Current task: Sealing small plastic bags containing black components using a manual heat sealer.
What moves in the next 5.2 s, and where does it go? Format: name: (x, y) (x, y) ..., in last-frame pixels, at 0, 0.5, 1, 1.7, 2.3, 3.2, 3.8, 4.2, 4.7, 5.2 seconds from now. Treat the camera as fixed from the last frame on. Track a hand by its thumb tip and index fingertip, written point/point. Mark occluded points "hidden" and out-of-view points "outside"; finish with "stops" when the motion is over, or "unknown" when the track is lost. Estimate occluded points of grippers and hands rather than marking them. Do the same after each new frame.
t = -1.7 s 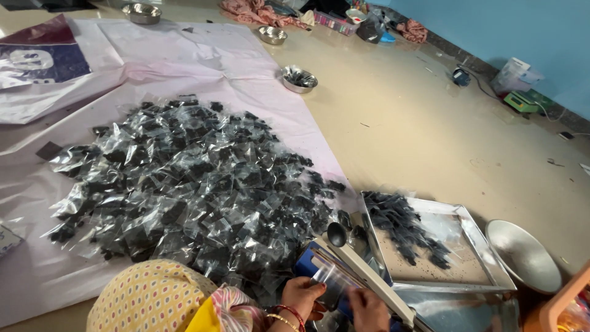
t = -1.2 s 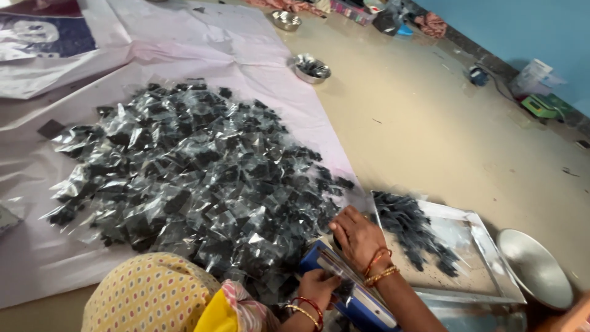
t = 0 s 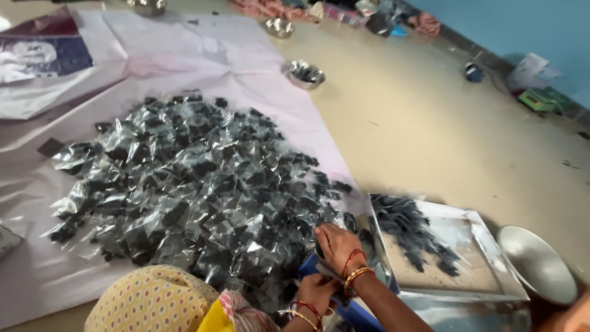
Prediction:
blue manual heat sealer with lever: (348, 288) (361, 284) (361, 284) (361, 284) (361, 284) (361, 284) (361, 284) (361, 284) (340, 284) (339, 278)
small clear bag of black components: (342, 294) (349, 313) (317, 305) hidden hidden hidden hidden hidden hidden hidden
small clear bag of black components: (416, 261) (416, 261) (416, 261) (399, 256) (361, 301) (349, 294) (340, 295) (340, 296) (338, 293) (338, 290)
left hand: (338, 280)/(337, 286) (340, 305)/(340, 304) (319, 293)/(312, 296) (347, 305)/(341, 287) (355, 293)/(360, 291) (351, 290)/(350, 283) (336, 288)/(335, 291) (337, 282)/(335, 286) (338, 277)/(335, 280) (338, 272)/(335, 280)
right hand: (319, 228)/(324, 233) (370, 305)/(363, 309) (402, 291)/(399, 289) (424, 252)/(423, 248) (371, 308)/(369, 290) (363, 294)/(367, 284) (356, 293)/(363, 286) (367, 243)/(369, 235) (319, 224)/(324, 231) (314, 224)/(319, 231)

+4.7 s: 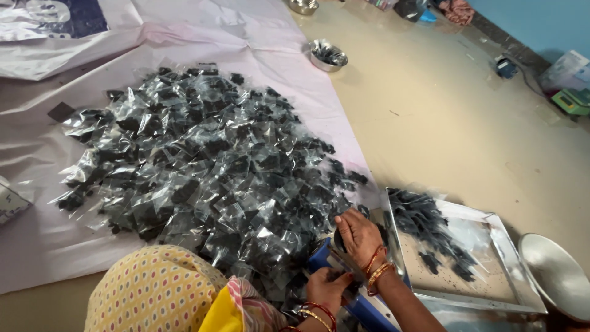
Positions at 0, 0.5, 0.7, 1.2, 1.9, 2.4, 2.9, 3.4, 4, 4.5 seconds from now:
blue manual heat sealer with lever: (355, 281) (353, 274) (356, 278) (382, 286) stops
small clear bag of black components: (348, 289) (349, 285) (349, 288) (345, 290) (340, 309) (332, 301) hidden hidden hidden hidden
small clear bag of black components: (430, 261) (430, 261) (430, 261) (430, 261) (430, 261) (430, 261) (441, 260) (381, 301) (365, 297) (354, 289)
left hand: (351, 272)/(346, 275) (350, 267)/(346, 275) (349, 267)/(346, 274) (341, 274)/(338, 277) (344, 286)/(343, 285) (327, 293)/(327, 281) (342, 287)/(339, 279) (371, 293)/(374, 290) (371, 284)/(372, 285) (353, 282)/(352, 285)
right hand: (338, 217)/(342, 225) (331, 216)/(336, 223) (331, 217)/(337, 224) (405, 236)/(400, 232) (355, 300)/(354, 301) (463, 274)/(466, 272) (454, 258)/(457, 259) (418, 288)/(415, 287) (387, 297)/(392, 287) (369, 293)/(370, 291)

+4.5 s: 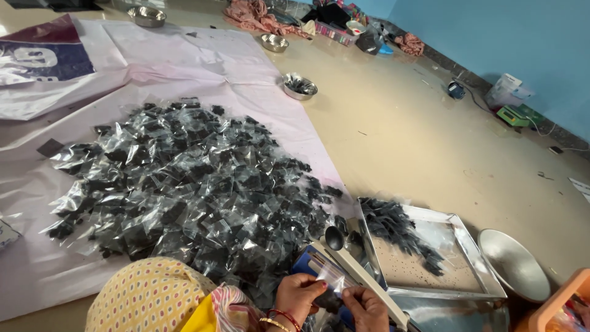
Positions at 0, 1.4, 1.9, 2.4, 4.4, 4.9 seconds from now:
blue manual heat sealer with lever: (355, 279) (327, 275) (324, 271) (330, 277) (349, 271) (349, 271)
small clear bag of black components: (433, 267) (433, 267) (433, 267) (433, 267) (445, 262) (369, 283)
left hand: (326, 282)/(326, 285) (316, 268)/(314, 275) (314, 265)/(311, 269) (313, 265)/(311, 267) (293, 300)/(287, 288) (351, 290)/(351, 291)
right hand: (345, 294)/(345, 293) (304, 217)/(308, 230) (302, 216)/(306, 228) (300, 220)/(305, 230) (458, 258)/(462, 263) (393, 287)/(394, 284)

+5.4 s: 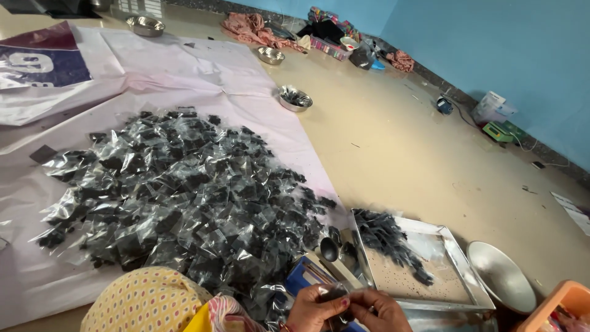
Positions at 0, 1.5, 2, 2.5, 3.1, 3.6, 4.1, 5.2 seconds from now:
blue manual heat sealer with lever: (329, 278) (329, 278) (332, 285) (324, 282) (324, 294) (348, 288) stops
small clear bag of black components: (336, 304) (328, 303) (325, 301) (325, 296) (317, 300) (324, 305) (317, 322) hidden
small clear bag of black components: (423, 276) (423, 276) (423, 276) (423, 276) (423, 276) (423, 276) (423, 276) (446, 291)
left hand: (343, 299)/(345, 293) (319, 296)/(313, 298) (325, 283)/(317, 291) (324, 281)/(312, 292) (318, 284)/(314, 291) (316, 293)/(315, 295) (317, 302)/(314, 304) (296, 322)/(296, 316)
right hand: (352, 308)/(348, 300) (347, 306)/(352, 305) (316, 229)/(319, 236) (303, 231)/(309, 242) (301, 239)/(305, 245) (356, 300)/(355, 295) (331, 313)/(331, 313) (452, 289)/(458, 290)

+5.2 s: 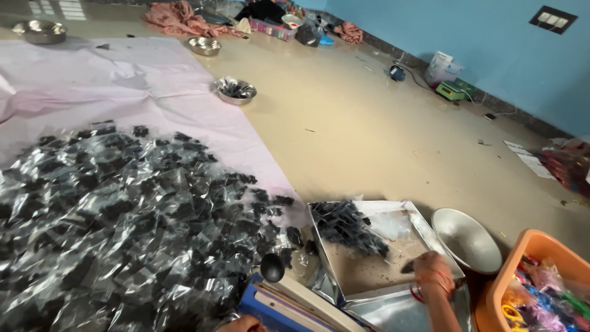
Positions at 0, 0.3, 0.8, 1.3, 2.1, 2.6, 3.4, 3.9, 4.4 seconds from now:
small clear bag of black components: (409, 267) (346, 291) (296, 325) (290, 319) (283, 316) (288, 312) outside outside (281, 331)
left hand: outside/(263, 326) (299, 319)/(301, 311) (293, 327)/(297, 317) (280, 320)/(283, 313) (276, 317)/(275, 317) (279, 311)/(278, 313) (280, 318)/(280, 319) (281, 317)/(279, 319) (279, 312)/(279, 314)
right hand: (415, 263)/(421, 263) (367, 290)/(369, 282) (310, 323)/(303, 306) (309, 314)/(316, 294) (297, 316)/(294, 315) (306, 317)/(313, 301) outside/(302, 330) outside outside/(292, 319)

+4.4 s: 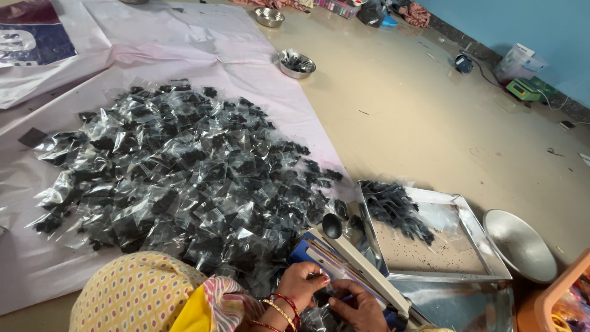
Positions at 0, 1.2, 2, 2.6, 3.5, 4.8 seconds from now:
blue manual heat sealer with lever: (350, 269) (350, 269) (350, 269) (316, 267) (329, 266) (340, 269)
small clear bag of black components: (324, 295) (326, 296) (328, 287) (328, 283) (327, 283) (299, 271)
left hand: (327, 277)/(326, 279) (331, 292)/(328, 285) (330, 274)/(328, 271) (334, 269)/(328, 270) (332, 270)/(330, 271) (293, 253)/(290, 251)
right hand: (332, 302)/(333, 287) (337, 291)/(333, 289) (347, 233)/(347, 226) (300, 209)/(309, 219) (301, 212)/(307, 220) (369, 290)/(360, 285)

